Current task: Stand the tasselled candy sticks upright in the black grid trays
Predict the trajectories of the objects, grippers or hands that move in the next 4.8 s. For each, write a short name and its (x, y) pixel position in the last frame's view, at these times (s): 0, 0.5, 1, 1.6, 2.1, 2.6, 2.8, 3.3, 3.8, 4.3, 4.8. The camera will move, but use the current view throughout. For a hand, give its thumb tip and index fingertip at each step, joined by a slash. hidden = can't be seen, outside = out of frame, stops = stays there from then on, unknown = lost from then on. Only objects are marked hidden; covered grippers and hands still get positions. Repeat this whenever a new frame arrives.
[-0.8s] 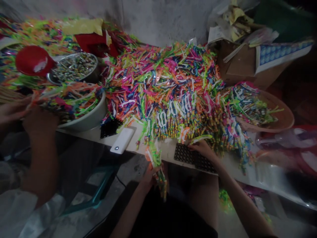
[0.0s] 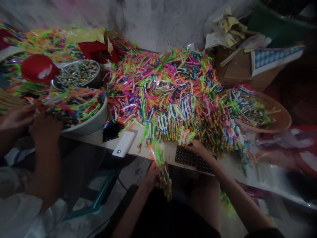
bunch of green and orange tasselled candy sticks: (161, 167) (170, 165) (164, 161) (161, 161) (167, 163) (172, 165) (170, 167) (166, 168) (163, 166) (164, 165) (168, 168)
green tasselled candy stick: hidden (173, 163) (205, 145) (192, 140) (192, 140) (192, 140) (192, 140) (192, 140) (192, 140) hidden hidden
green tasselled candy stick: hidden hidden hidden hidden hidden (179, 162) (187, 157) (206, 145) (201, 144) (195, 140) (196, 139)
dark blue tasselled candy stick: hidden hidden hidden hidden hidden hidden (176, 168) (169, 166) (166, 164) (166, 164) (173, 168)
left hand: (165, 167)/(166, 163) (176, 162)/(177, 158) (171, 160)/(168, 156) (167, 159)/(165, 158) unknown
right hand: (185, 147)/(186, 146) (179, 178)/(178, 181) (194, 151)/(195, 152) (187, 148)/(190, 147) (183, 163)/(184, 161) (178, 174)/(181, 173) (186, 172)/(188, 167) (192, 149)/(194, 149) (191, 149)/(193, 148) (190, 149)/(190, 146) (184, 173)/(182, 175)

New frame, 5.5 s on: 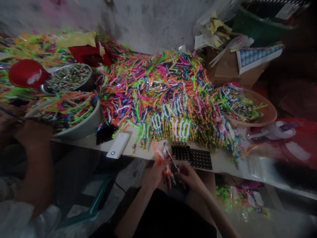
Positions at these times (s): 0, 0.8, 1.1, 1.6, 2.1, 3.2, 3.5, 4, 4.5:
bunch of green and orange tasselled candy sticks: (164, 163) (173, 165) (170, 163) (166, 164) (168, 166) (169, 160) (168, 158) (169, 158) (170, 163)
dark blue tasselled candy stick: (171, 161) (201, 138) (199, 138) (194, 142) (191, 141) (192, 135) stops
orange tasselled candy stick: hidden hidden hidden hidden hidden hidden (171, 160) (173, 161) (206, 146)
left hand: (170, 158)/(171, 155) (178, 158)/(176, 153) (175, 157)/(172, 153) (172, 158)/(171, 155) (172, 159)/(171, 156) (174, 154)/(177, 149) (173, 153)/(175, 148) (177, 155)/(180, 147) (175, 157)/(176, 151)
right hand: (175, 173)/(178, 173) (191, 144)/(194, 145) (191, 144)/(192, 144) (188, 148)/(189, 148) (187, 148)/(188, 147) (179, 162)/(178, 168) (175, 168)/(170, 168) (178, 171)/(175, 175) (198, 152)/(198, 151)

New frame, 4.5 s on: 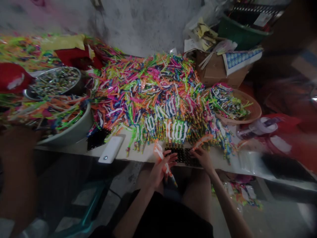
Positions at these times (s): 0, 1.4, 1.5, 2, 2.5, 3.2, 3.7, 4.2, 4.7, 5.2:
bunch of green and orange tasselled candy sticks: (164, 163) (170, 166) (176, 163) (179, 168) (172, 167) (167, 165) (178, 149) (187, 134) (183, 138) hidden
orange tasselled candy stick: (199, 144) (191, 140) (191, 140) (191, 140) (191, 140) (191, 140) (191, 140) hidden hidden hidden
orange tasselled candy stick: hidden (173, 174) (179, 173) (219, 151) (203, 142) (195, 142) (195, 142) (195, 141) (191, 141) (192, 140)
left hand: (169, 157)/(170, 151) (178, 163)/(181, 155) (188, 164)/(187, 158) (181, 155)/(187, 160) (174, 154)/(180, 162) (168, 155)/(174, 160) unknown
right hand: (191, 151)/(192, 150) (183, 181)/(181, 183) (177, 196)/(175, 192) (205, 163)/(204, 163) (194, 148)/(193, 148) (191, 150)/(189, 148) (191, 150)/(189, 148) (191, 150)/(188, 148) (189, 150)/(187, 147) (185, 149)/(186, 148)

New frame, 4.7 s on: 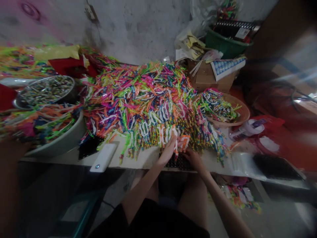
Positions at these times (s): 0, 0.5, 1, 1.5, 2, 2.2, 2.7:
orange tasselled candy stick: hidden (186, 172) (187, 173) (190, 174) (194, 158) (197, 145) (194, 145)
left hand: (177, 136)/(180, 140) (188, 176)/(192, 177) (186, 177)/(190, 172) (190, 180)/(195, 175) (187, 172)/(189, 163) (179, 174)/(181, 166) (177, 176)/(179, 169)
right hand: (183, 154)/(181, 152) (179, 153)/(180, 152) (181, 153)/(181, 152) (192, 173)/(190, 167) (189, 168)/(188, 167) (189, 155)/(189, 155) (189, 154)/(187, 152)

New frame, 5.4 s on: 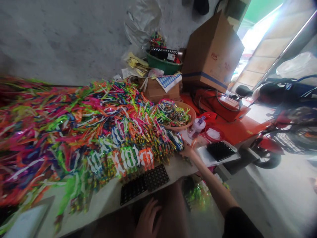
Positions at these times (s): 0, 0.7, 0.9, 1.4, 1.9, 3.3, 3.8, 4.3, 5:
bunch of blue and multicoloured tasselled candy sticks: (179, 142) (179, 142) (179, 142) (179, 142) (179, 144) (192, 161) (127, 211) outside outside
left hand: (160, 215)/(162, 208) (160, 217)/(162, 210) (159, 217)/(162, 210) (161, 220)/(164, 213) (160, 221)/(164, 214) (168, 206)/(169, 197) (138, 219)/(135, 193) outside/(118, 224) outside/(114, 233)

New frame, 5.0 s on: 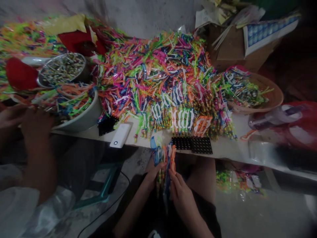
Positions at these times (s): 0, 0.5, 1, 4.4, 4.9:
bunch of blue and multicoloured tasselled candy sticks: (162, 165) hidden hidden hidden (161, 148)
orange tasselled candy stick: (173, 163) (181, 178) (208, 172) hidden hidden
right hand: (172, 183)/(168, 171) (192, 183)/(186, 187) (202, 179)/(195, 174) (207, 138)/(207, 139) (205, 138)/(203, 137)

